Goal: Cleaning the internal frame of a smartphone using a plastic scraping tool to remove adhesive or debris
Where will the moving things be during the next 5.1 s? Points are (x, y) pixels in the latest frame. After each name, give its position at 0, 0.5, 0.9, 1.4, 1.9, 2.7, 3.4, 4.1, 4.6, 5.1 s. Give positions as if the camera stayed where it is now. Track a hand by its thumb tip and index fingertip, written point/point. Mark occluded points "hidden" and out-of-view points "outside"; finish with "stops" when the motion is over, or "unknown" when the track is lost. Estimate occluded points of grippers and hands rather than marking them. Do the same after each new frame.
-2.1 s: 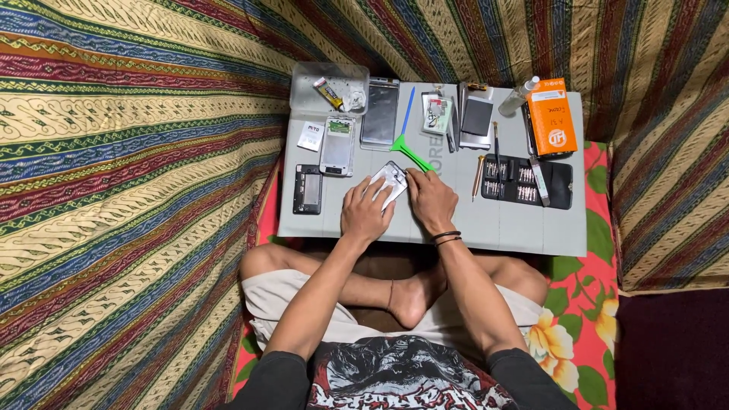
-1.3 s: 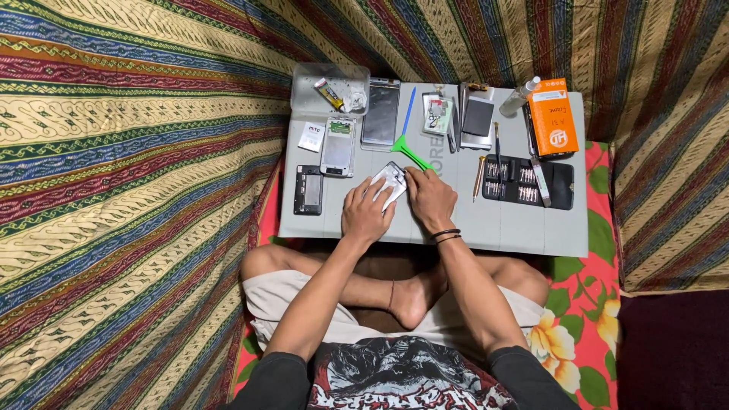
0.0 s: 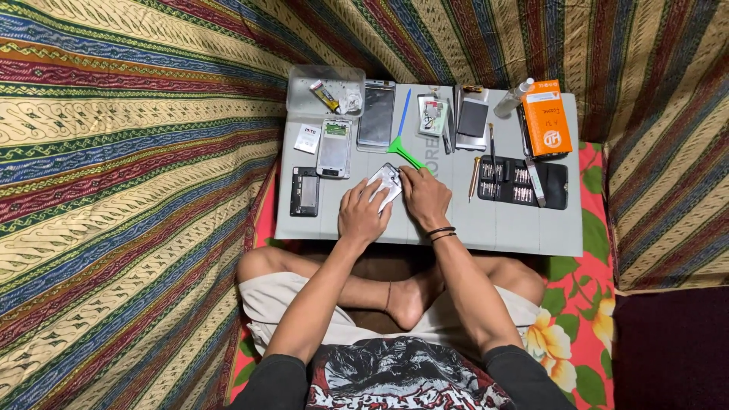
silver smartphone internal frame: (382, 186) (381, 187) (381, 188) (382, 185) (384, 188) (384, 192) (384, 193) (388, 203) stops
small thin scraping tool: (400, 172) (396, 169) (394, 168) (396, 176) (402, 180) (412, 185) (413, 185) (418, 208) stops
left hand: (392, 201)/(388, 188) (391, 201)/(388, 189) (391, 201)/(388, 189) (392, 198)/(386, 185) (389, 192)/(388, 190) (380, 192)/(376, 193) (390, 211)/(376, 182) (403, 221)/(394, 190) stops
right hand: (402, 174)/(402, 170) (400, 172)/(400, 168) (398, 171)/(398, 167) (400, 177)/(400, 174) (395, 194)/(396, 192) (418, 177)/(416, 178) (420, 176)/(419, 175) (419, 211)/(419, 201) stops

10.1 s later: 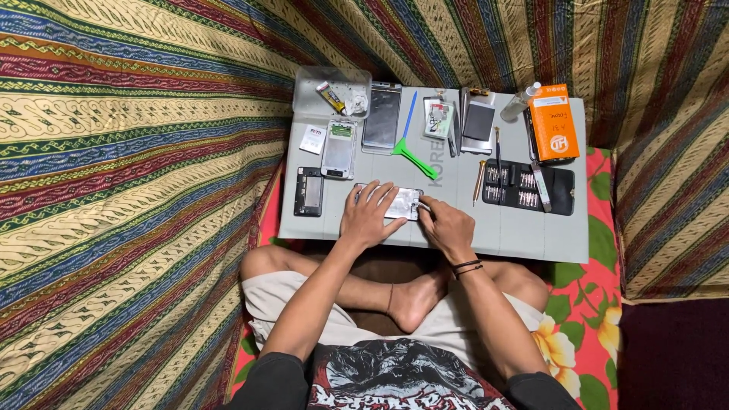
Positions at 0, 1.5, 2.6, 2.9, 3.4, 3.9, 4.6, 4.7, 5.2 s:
small thin scraping tool: (419, 205) (419, 189) stops
right hand: (422, 206)/(422, 197) (421, 195)/(422, 179) (418, 191)/(416, 187) stops

